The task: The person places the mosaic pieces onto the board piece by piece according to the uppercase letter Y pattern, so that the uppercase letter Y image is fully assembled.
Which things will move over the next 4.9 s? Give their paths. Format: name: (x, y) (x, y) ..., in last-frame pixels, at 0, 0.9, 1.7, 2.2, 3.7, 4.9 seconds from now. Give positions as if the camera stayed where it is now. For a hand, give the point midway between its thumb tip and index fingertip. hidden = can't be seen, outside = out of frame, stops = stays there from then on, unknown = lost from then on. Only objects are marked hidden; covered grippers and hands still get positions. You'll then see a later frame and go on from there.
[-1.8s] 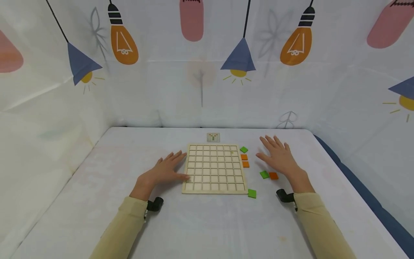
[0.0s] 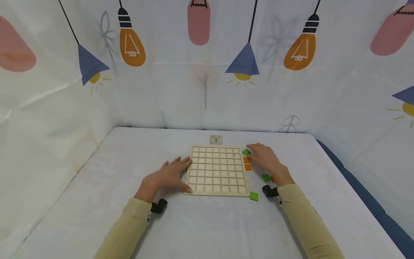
green square mosaic tile: (246, 153) (246, 152) (247, 152) (248, 151) (237, 161) (227, 171)
right hand: (249, 152) (247, 153) (248, 155) (248, 154) (236, 165) (225, 176)

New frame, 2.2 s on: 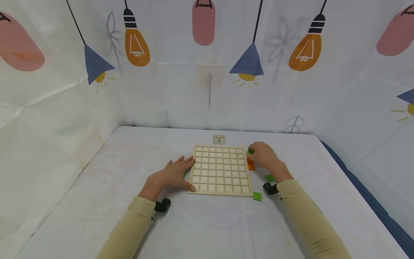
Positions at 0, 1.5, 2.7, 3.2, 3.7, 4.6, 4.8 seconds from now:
green square mosaic tile: (251, 151) (241, 162) (230, 171) (226, 175) (223, 178) stops
right hand: (251, 154) (239, 165) (229, 176) (225, 181) (222, 184) stops

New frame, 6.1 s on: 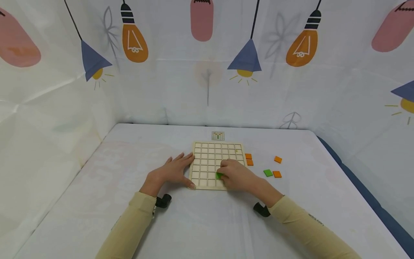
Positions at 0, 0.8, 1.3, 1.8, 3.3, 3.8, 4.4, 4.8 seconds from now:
right hand: (221, 178) (225, 177) (231, 179) (238, 179) (252, 191) (256, 193) stops

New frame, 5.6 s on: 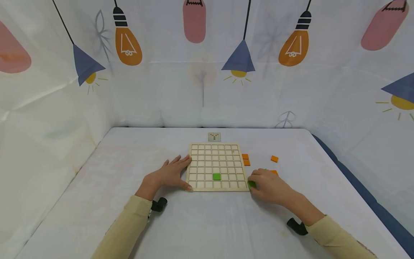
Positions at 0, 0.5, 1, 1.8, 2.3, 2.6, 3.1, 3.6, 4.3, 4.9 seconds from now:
green square mosaic tile: (252, 184) (247, 180) (241, 178) (234, 173) (229, 171) (227, 170) (223, 169) (218, 168) stops
right hand: (252, 189) (247, 185) (241, 183) (233, 177) (228, 175) (225, 175) (221, 173) (216, 172) stops

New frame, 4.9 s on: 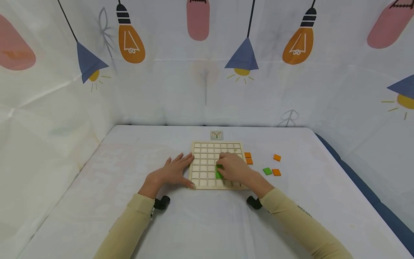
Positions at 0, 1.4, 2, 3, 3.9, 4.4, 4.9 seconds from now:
right hand: (217, 171) (222, 172) (228, 175) (242, 172) (257, 172) (264, 172) (268, 173)

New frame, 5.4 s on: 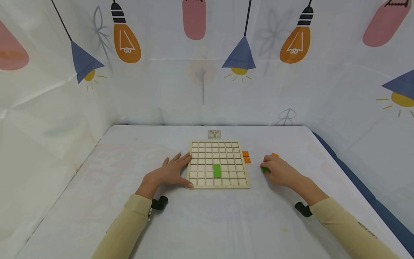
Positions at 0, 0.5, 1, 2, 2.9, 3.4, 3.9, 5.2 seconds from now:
green square mosaic tile: (265, 170) (265, 169) (263, 168) (255, 166) (244, 164) (239, 162) (233, 161) (221, 159)
right hand: (265, 172) (266, 173) (265, 173) (256, 169) (245, 167) (239, 165) (233, 163) (220, 162)

